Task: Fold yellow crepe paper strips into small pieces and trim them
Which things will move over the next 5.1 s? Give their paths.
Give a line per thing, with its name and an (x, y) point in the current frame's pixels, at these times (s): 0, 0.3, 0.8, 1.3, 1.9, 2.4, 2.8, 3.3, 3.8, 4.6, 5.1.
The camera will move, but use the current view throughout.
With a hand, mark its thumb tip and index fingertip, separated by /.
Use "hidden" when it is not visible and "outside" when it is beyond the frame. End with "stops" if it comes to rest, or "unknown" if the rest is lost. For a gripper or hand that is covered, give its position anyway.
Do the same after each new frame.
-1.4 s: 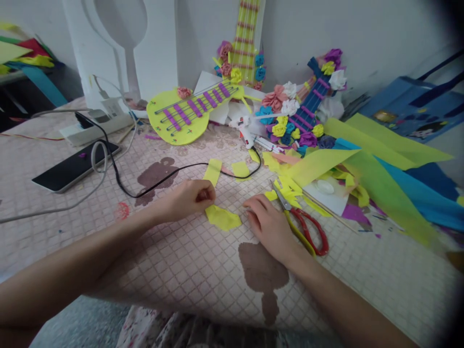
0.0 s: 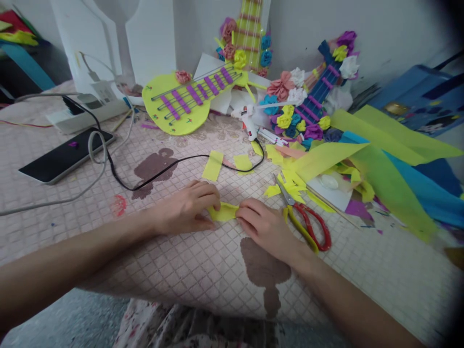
left hand: (216, 223)/(216, 212) (217, 213)/(215, 216) (212, 214)/(214, 214) (214, 210)/(214, 214) (214, 210)/(212, 213) (214, 211)/(212, 214) (213, 211)/(211, 213) (214, 212)/(211, 214) (212, 210)/(210, 213) (213, 211)/(209, 214) (212, 209)/(219, 203)
right hand: (239, 218)/(236, 220) (243, 219)/(238, 220) (243, 219)/(240, 220) (242, 218)/(242, 223) (241, 218)/(241, 221) (239, 221)/(240, 224) (239, 220)/(240, 222) (239, 221)/(241, 225) (238, 220)/(241, 224) (239, 219)/(241, 223) (240, 219)/(235, 208)

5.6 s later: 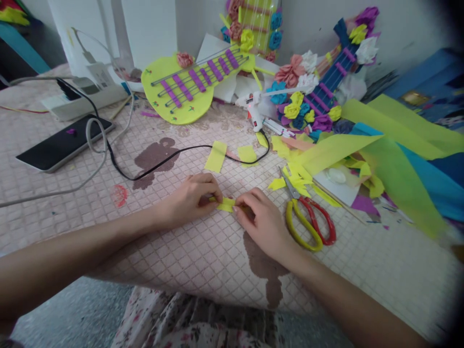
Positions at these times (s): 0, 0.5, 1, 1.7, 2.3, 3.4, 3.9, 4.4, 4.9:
yellow crepe paper strip: (227, 204) (226, 204) (229, 205) (229, 201) (228, 200) (232, 193) (236, 195) (233, 194) (231, 193)
left hand: (218, 201)/(221, 204) (220, 201)/(220, 201) (221, 203)/(221, 204) (219, 197)/(217, 202) (216, 193)/(212, 195) (240, 201)/(235, 201) (238, 199)/(234, 201) (237, 199)/(233, 200) (233, 197)/(230, 198)
right hand: (239, 208)/(237, 210) (240, 209)/(235, 212) (238, 215)/(236, 210) (242, 207)/(240, 210) (243, 203)/(245, 209) (249, 203)/(250, 202) (243, 205)/(244, 201) (244, 202)/(247, 205) (243, 205)/(244, 206)

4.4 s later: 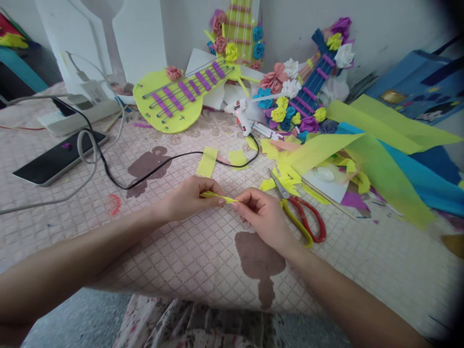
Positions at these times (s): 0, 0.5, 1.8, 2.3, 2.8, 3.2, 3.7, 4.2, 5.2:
yellow crepe paper strip: (222, 197) (220, 197) (223, 197) (225, 204) (225, 206) (231, 202) (274, 169) (273, 177) (270, 182)
scissors with red and yellow handles: (293, 208) (293, 208) (293, 208) (293, 208) (293, 208) (293, 208) (287, 208) (299, 207) (331, 198)
left hand: (226, 202)/(223, 203) (222, 200)/(220, 201) (216, 210)/(228, 197) (225, 207)/(226, 203) (221, 205)/(225, 205) (223, 201)/(221, 204) (281, 164)/(277, 167) (270, 179)/(269, 180) (266, 182)/(267, 183)
right hand: (232, 204)/(236, 208) (231, 207)/(233, 209) (236, 202)/(236, 206) (233, 206)/(233, 211) (237, 206)/(233, 210) (248, 202)/(243, 206) (296, 220)/(295, 204) (303, 218)/(304, 201) (322, 198)/(325, 186)

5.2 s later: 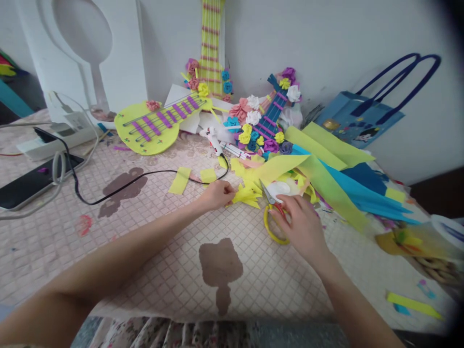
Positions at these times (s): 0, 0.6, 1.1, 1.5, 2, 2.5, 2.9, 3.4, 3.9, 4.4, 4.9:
yellow crepe paper strip: (236, 197) (223, 190) (212, 184) hidden hidden hidden hidden hidden hidden hidden (210, 205)
scissors with red and yellow handles: (274, 210) (267, 217) stops
bunch of folded yellow paper pieces: (248, 194) (240, 196) (237, 199) (215, 198) (197, 206) (198, 205) (199, 202) (199, 208) (201, 209) (199, 210) (194, 209)
left hand: (233, 197)/(233, 198) (233, 197)/(234, 199) (221, 187)/(221, 186) (221, 190)/(224, 194) (204, 189)/(215, 188) (199, 184)/(210, 187) (206, 194)/(215, 191) (213, 205)/(214, 205) (210, 201)/(216, 204) (213, 207)/(211, 211) (211, 205)/(209, 210)
right hand: (273, 210)/(275, 199) (242, 198)/(238, 199) (244, 199)/(244, 197) (213, 193)/(220, 191) (198, 205)/(204, 206) (196, 209)/(204, 211) (200, 207)/(204, 207) (209, 200)/(215, 200) (211, 199)/(215, 203) (212, 199)/(218, 202) (218, 197)/(224, 199)

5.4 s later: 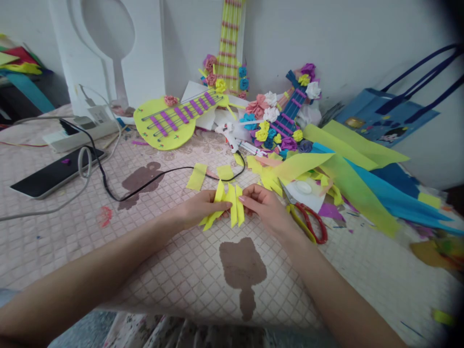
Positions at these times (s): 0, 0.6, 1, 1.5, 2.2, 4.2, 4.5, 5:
yellow crepe paper strip: (233, 205) (233, 205) (233, 206) (235, 206) (235, 209) (236, 187) (234, 188) (224, 189)
left hand: (235, 206)/(231, 211) (235, 206)/(232, 210) (235, 207)/(233, 211) (235, 208)/(232, 212) (236, 207)/(231, 215) (232, 194)/(230, 198) (222, 188)/(220, 169) (228, 190)/(221, 194)
right hand: (239, 197)/(244, 199) (239, 197)/(244, 199) (238, 197)/(243, 200) (238, 198)/(243, 200) (235, 197)/(238, 203) (238, 194)/(238, 191) (238, 194)/(237, 194) (232, 201)/(229, 186)

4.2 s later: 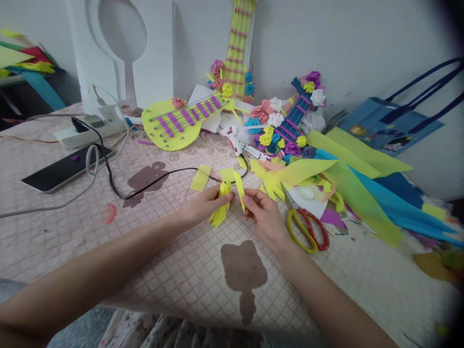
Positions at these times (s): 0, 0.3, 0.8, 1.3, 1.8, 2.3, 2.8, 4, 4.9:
yellow crepe paper strip: (239, 189) (238, 190) (228, 191) (227, 189) (225, 190) (229, 188) (227, 189) (229, 200) (224, 199)
left hand: (236, 196)/(233, 200) (226, 190)/(224, 171) (232, 192)/(225, 196) (230, 188)/(225, 193) (228, 186)/(223, 193) (229, 189)/(228, 175) (226, 192)/(225, 180) (230, 195)/(230, 195) (230, 188)/(239, 191)
right hand: (242, 196)/(241, 194) (241, 197)/(241, 196) (236, 204)/(233, 188) (230, 205)/(229, 190) (234, 208)/(227, 189) (239, 205)/(233, 191) (239, 206)/(233, 192) (234, 204)/(237, 209) (227, 204)/(226, 212)

